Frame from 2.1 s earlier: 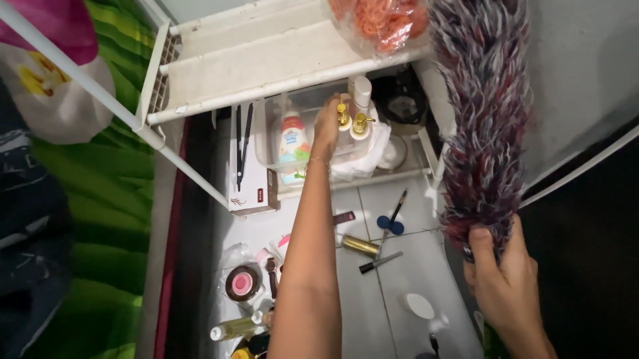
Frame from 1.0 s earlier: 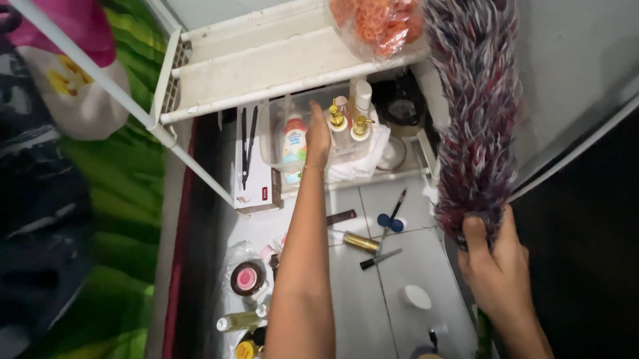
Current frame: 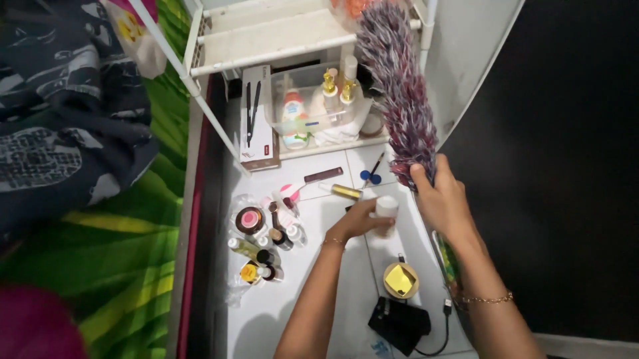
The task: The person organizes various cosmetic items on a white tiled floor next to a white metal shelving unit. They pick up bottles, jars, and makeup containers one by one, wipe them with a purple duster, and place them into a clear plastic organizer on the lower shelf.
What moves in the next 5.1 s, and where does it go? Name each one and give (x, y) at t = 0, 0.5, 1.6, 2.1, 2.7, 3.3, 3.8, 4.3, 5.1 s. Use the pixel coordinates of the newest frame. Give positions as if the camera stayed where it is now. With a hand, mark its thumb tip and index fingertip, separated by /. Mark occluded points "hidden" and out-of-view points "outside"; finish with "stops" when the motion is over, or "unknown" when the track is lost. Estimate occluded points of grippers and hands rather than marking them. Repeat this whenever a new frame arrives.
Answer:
purple feather duster: (401, 100) (368, 103) (343, 120) (320, 128) (352, 79) (371, 62) (410, 81) (414, 115) (410, 131)
white and yellow lotion bottle: (384, 214) (348, 134) (317, 140) (288, 128) (331, 122) (337, 125) (322, 92) (296, 84) (321, 75)
left hand: (393, 224)/(393, 206) (362, 141)/(350, 117) (307, 113)/(330, 110) (270, 107)/(283, 105) (349, 119)/(346, 107) (346, 151)/(351, 111) (335, 113)/(321, 79) (309, 91)/(299, 74) (328, 62)/(319, 59)
right hand: (418, 165)/(424, 167) (395, 175)/(404, 163) (356, 217)/(366, 203) (345, 224)/(357, 204) (377, 175)/(391, 159) (400, 156)/(403, 135) (420, 147)/(431, 145) (420, 170)/(424, 174) (417, 179)/(424, 186)

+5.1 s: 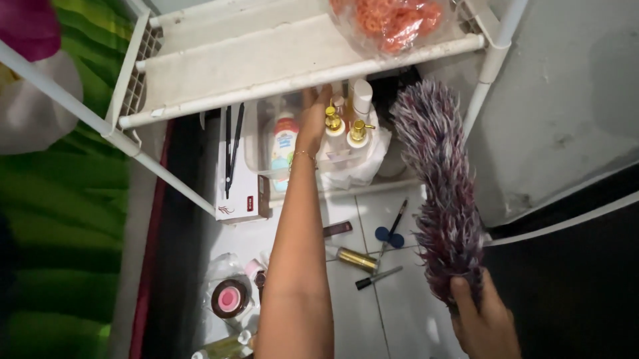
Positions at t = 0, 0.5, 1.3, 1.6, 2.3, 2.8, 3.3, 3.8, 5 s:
purple feather duster: (442, 189) (443, 188) (438, 183) (439, 185) (429, 178) (435, 177) (437, 177) (443, 168) (471, 202)
white and yellow lotion bottle: (317, 103) (338, 94) (337, 91) (330, 94) stops
square gold-lidded jar: outside outside outside outside outside outside outside outside (402, 354)
left hand: (327, 86)/(316, 77) (326, 85)/(319, 82) (324, 81)/(350, 86) (313, 86)/(331, 87) (317, 144)/(318, 154) (325, 143)/(332, 153) (316, 141)/(325, 131) (328, 184)/(343, 162) outside/(407, 323)
right hand: (454, 271)/(462, 270) (454, 267)/(454, 272) (447, 263)/(450, 270) (448, 265)/(448, 273) (445, 258)/(444, 267) (445, 254)/(452, 254) (449, 254)/(453, 255) (449, 263)/(443, 264) (478, 292)/(467, 296)

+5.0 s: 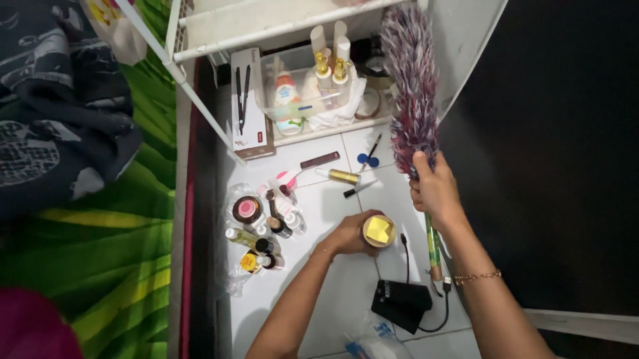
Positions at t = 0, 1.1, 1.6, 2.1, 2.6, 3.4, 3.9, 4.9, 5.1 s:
purple feather duster: (412, 92) (363, 120) (365, 93) (370, 83) (356, 78) (361, 90) (371, 88) (329, 91) (335, 115)
square gold-lidded jar: (378, 230) (331, 136) (330, 121) (332, 124) (330, 129) (337, 122) (345, 107) (314, 123) (331, 136)
left hand: (376, 258)/(383, 216) (355, 148)/(331, 121) (353, 130)/(335, 108) (347, 123)/(339, 116) (350, 145)/(330, 102) (355, 141)/(341, 97) (356, 121)/(328, 82) (337, 123)/(325, 110) (345, 132)/(339, 119)
right hand: (420, 152)/(415, 161) (388, 174)/(401, 172) (387, 178)/(395, 165) (396, 166)/(400, 160) (385, 171)/(396, 152) (383, 174)/(400, 157) (390, 167)/(408, 156) (362, 179)/(375, 165) (361, 193)/(371, 184)

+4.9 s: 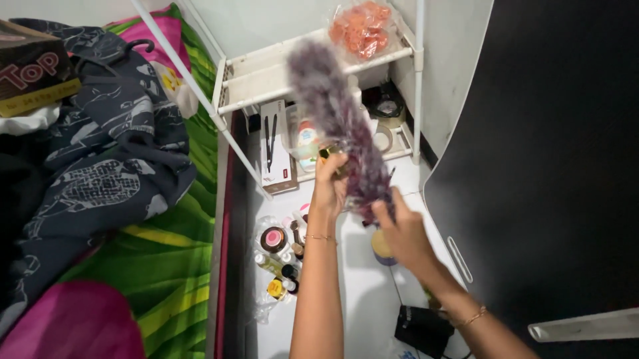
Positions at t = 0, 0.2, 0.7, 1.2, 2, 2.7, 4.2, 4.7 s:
purple feather duster: (342, 130) (349, 149) (404, 152) (410, 160) (415, 158) (413, 142) (390, 143) (383, 155)
square gold-lidded jar: (330, 157) (346, 167) (314, 159) (314, 130) (337, 142) (332, 138) stops
purple jar with gold lid: (382, 247) (382, 247) (382, 247) (382, 247) (382, 247) (382, 247) (347, 171) (336, 155)
left hand: (350, 155)/(340, 146) (358, 163)/(352, 153) (331, 152)/(326, 159) (326, 140)/(314, 121) (330, 137)/(329, 142) (323, 137)/(331, 124) (365, 172)/(336, 166) (321, 150)/(331, 150)
right hand: (374, 202)/(386, 190) (375, 216)/(384, 208) (415, 199)/(431, 196) (422, 203)/(427, 214) (421, 205)/(439, 205) (416, 190)/(416, 201) (415, 197)/(419, 198) (388, 230)/(385, 231)

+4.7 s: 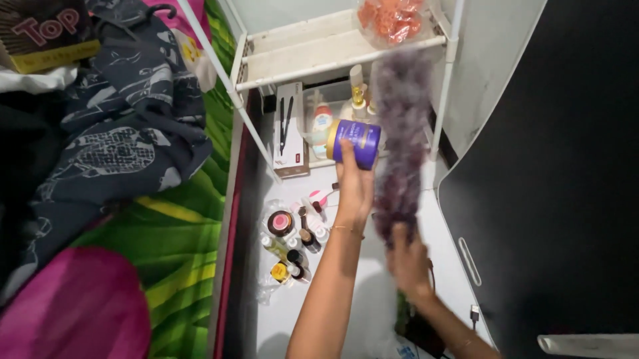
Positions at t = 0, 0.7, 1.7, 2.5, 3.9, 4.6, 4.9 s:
purple feather duster: (401, 148) (367, 200) (332, 146) (361, 146) (393, 178) (374, 188) (389, 176)
purple jar with gold lid: (353, 143) (337, 138) hidden (334, 147) (310, 113) (326, 119) (327, 121)
left hand: (338, 137)/(347, 138) (323, 138)/(331, 133) (320, 135)/(324, 126) (303, 159)/(329, 137) (328, 119)/(296, 105) (341, 126)/(315, 116) (342, 126)/(316, 114)
right hand: (398, 225)/(395, 225) (371, 259)/(376, 250) (378, 226)/(382, 216) (388, 213)/(391, 208) (413, 217)/(421, 225) (395, 229)/(397, 234) (407, 221)/(418, 219)

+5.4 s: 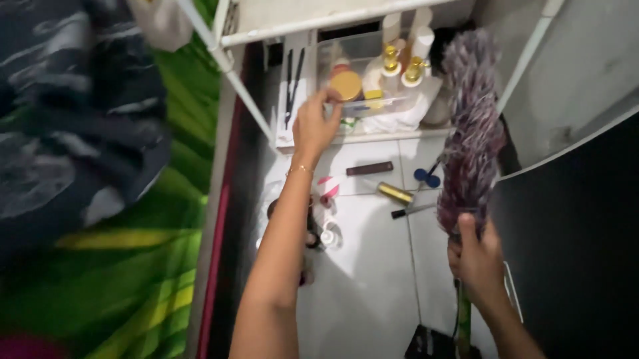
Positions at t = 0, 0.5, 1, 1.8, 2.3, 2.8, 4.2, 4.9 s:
purple feather duster: (469, 135) (434, 134) (406, 136) (385, 129) (387, 134) (484, 125) (601, 112) (400, 96)
small yellow jar stacked with a gold jar: (279, 273) (279, 273) (279, 273) (289, 263) (263, 225) (366, 178) (460, 247) (358, 209)
left hand: (337, 107)/(339, 99) (290, 192)/(293, 181) (262, 201)/(262, 203) (296, 272)/(285, 256) (288, 224)/(286, 236) (407, 181)/(382, 152) (455, 251)/(487, 193) (407, 202)/(384, 142)
right hand: (465, 215)/(465, 215) (435, 209)/(429, 221) (403, 206)/(400, 218) (388, 213)/(387, 225) (386, 228)/(385, 234) (453, 251)/(436, 254) (479, 234)/(502, 258) (443, 227)/(463, 197)

